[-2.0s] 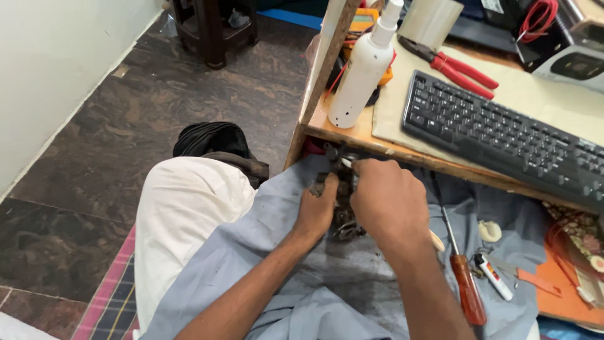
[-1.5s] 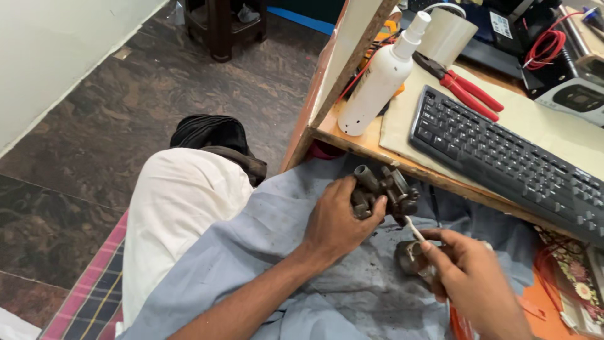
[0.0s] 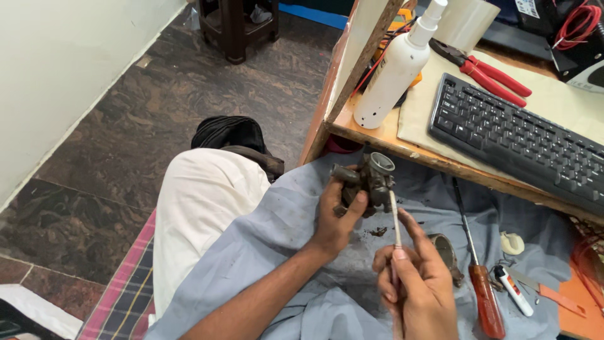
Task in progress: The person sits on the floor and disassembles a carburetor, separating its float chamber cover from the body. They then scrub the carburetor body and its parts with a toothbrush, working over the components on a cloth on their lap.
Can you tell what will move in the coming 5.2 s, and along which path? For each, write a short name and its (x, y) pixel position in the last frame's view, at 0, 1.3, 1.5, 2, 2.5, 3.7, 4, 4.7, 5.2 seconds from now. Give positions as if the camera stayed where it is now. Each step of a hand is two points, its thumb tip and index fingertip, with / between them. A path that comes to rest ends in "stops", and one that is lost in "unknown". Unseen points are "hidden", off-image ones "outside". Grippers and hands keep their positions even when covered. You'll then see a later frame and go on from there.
metal carburetor body: (368, 185) (362, 209) (362, 211) (364, 208) (364, 212) (359, 208) (363, 217) (349, 196) (333, 198)
white toothbrush: (397, 241) (400, 242) (398, 243) (415, 244) (405, 247) (406, 236) (409, 245) (431, 224) (385, 238)
left hand: (363, 192)/(358, 168) (355, 235)/(361, 191) (357, 233)/(362, 193) (354, 226)/(361, 190) (357, 230)/(363, 195) (350, 223)/(360, 191) (354, 232)/(360, 197) (326, 191)/(347, 180) (304, 178)/(339, 182)
right hand: (399, 253)/(403, 214) (393, 256)/(384, 223) (400, 255)/(391, 224) (411, 255)/(400, 223) (406, 261)/(398, 237) (409, 255)/(401, 220) (408, 256)/(400, 221) (424, 230)/(435, 200) (387, 234)/(390, 211)

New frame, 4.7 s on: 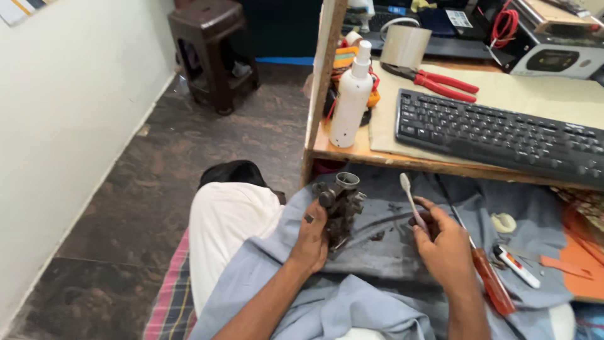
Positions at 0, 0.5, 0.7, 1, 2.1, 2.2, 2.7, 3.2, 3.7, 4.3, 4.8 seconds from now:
metal carburetor body: (342, 208) (328, 213) (327, 214) (327, 214) (326, 216) (326, 216) (338, 220) (341, 218) (331, 216) (326, 216) (323, 216)
white toothbrush: (419, 218) (383, 240) (381, 248) (375, 254) (385, 245) (378, 247) (393, 243) (408, 243) (396, 242) (395, 237) (385, 239)
left hand: (319, 207)/(338, 194) (299, 200)/(331, 198) (300, 197)/(335, 200) (303, 198)/(335, 202) (304, 198)/(339, 206) (304, 198)/(338, 205) (323, 201)/(342, 212) (330, 202)/(344, 210) (311, 195)/(345, 208) (310, 196)/(348, 210) (310, 198)/(341, 211)
right hand: (415, 224)/(418, 197) (383, 235)/(382, 215) (375, 241)/(374, 220) (371, 242)/(365, 223) (379, 250)/(371, 236) (371, 251)/(367, 244) (387, 248)/(384, 245) (402, 250)/(396, 242) (390, 249)/(386, 240) (390, 242)/(387, 226) (381, 242)/(379, 228)

